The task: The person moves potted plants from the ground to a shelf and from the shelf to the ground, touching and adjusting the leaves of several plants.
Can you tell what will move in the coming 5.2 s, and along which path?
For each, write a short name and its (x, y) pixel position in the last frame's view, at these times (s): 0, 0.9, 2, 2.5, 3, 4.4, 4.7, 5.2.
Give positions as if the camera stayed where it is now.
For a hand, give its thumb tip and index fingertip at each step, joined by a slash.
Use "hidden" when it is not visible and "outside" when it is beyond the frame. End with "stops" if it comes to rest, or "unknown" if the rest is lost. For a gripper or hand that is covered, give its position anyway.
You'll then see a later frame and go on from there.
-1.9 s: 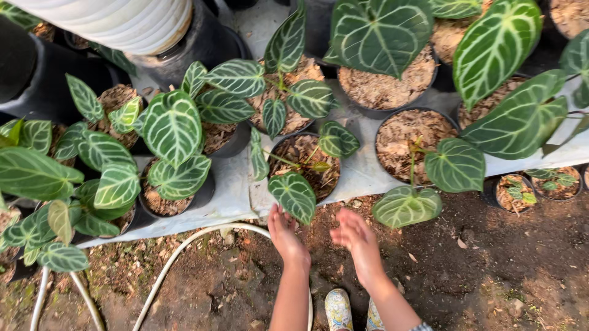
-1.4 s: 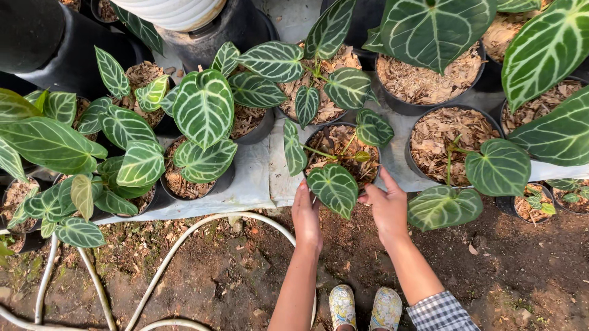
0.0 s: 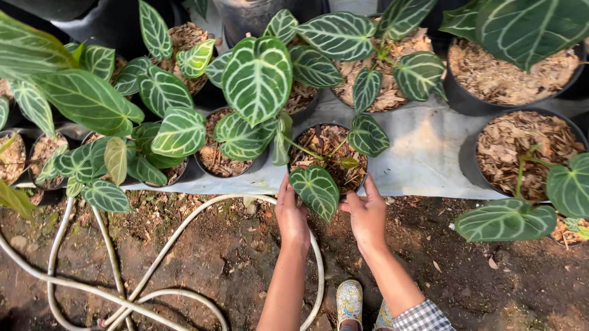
small black pot with white-veined anthurium: (328, 162) (312, 168) (284, 153) stops
left hand: (289, 186)/(291, 171) (264, 196)/(273, 188) (258, 205)/(267, 186) (259, 217)/(268, 194) (236, 242)/(241, 212) (257, 190)/(260, 186) (247, 191)/(258, 188) (233, 171)/(227, 162)
right hand: (349, 193)/(363, 170) (343, 187)/(353, 162) (320, 184)/(330, 165) (348, 191)/(355, 171) (361, 192)/(360, 170) (306, 191)/(299, 179) (321, 188)/(321, 178) (333, 175)/(333, 161)

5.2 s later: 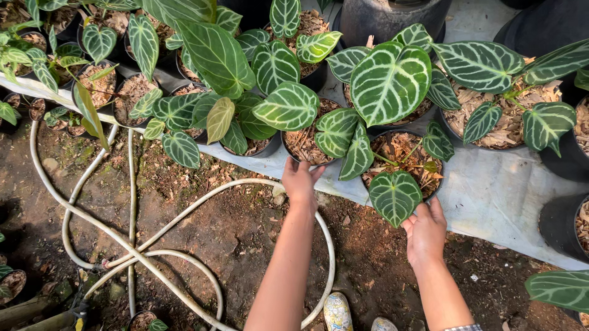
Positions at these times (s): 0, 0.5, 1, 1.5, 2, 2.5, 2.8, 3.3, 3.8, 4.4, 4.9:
left hand: (307, 163)/(300, 152) (293, 157)/(286, 152) (338, 171)/(335, 160) (319, 205)/(321, 189) (303, 240)/(313, 212) outside/(203, 294) outside outside outside outside outside
right hand: (421, 203)/(421, 188) (417, 199)/(420, 187) (421, 199)/(424, 189) (449, 209)/(448, 196) (449, 225)/(438, 198) (419, 253)/(397, 213) outside outside outside outside outside

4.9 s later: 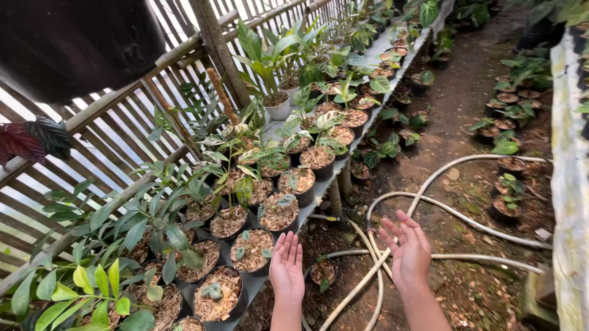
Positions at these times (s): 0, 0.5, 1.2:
left hand: (280, 245)/(284, 233) (255, 236)/(255, 226) (222, 226)/(223, 217)
right hand: (406, 224)/(400, 213) (349, 183)/(343, 177) (284, 167)/(280, 165)

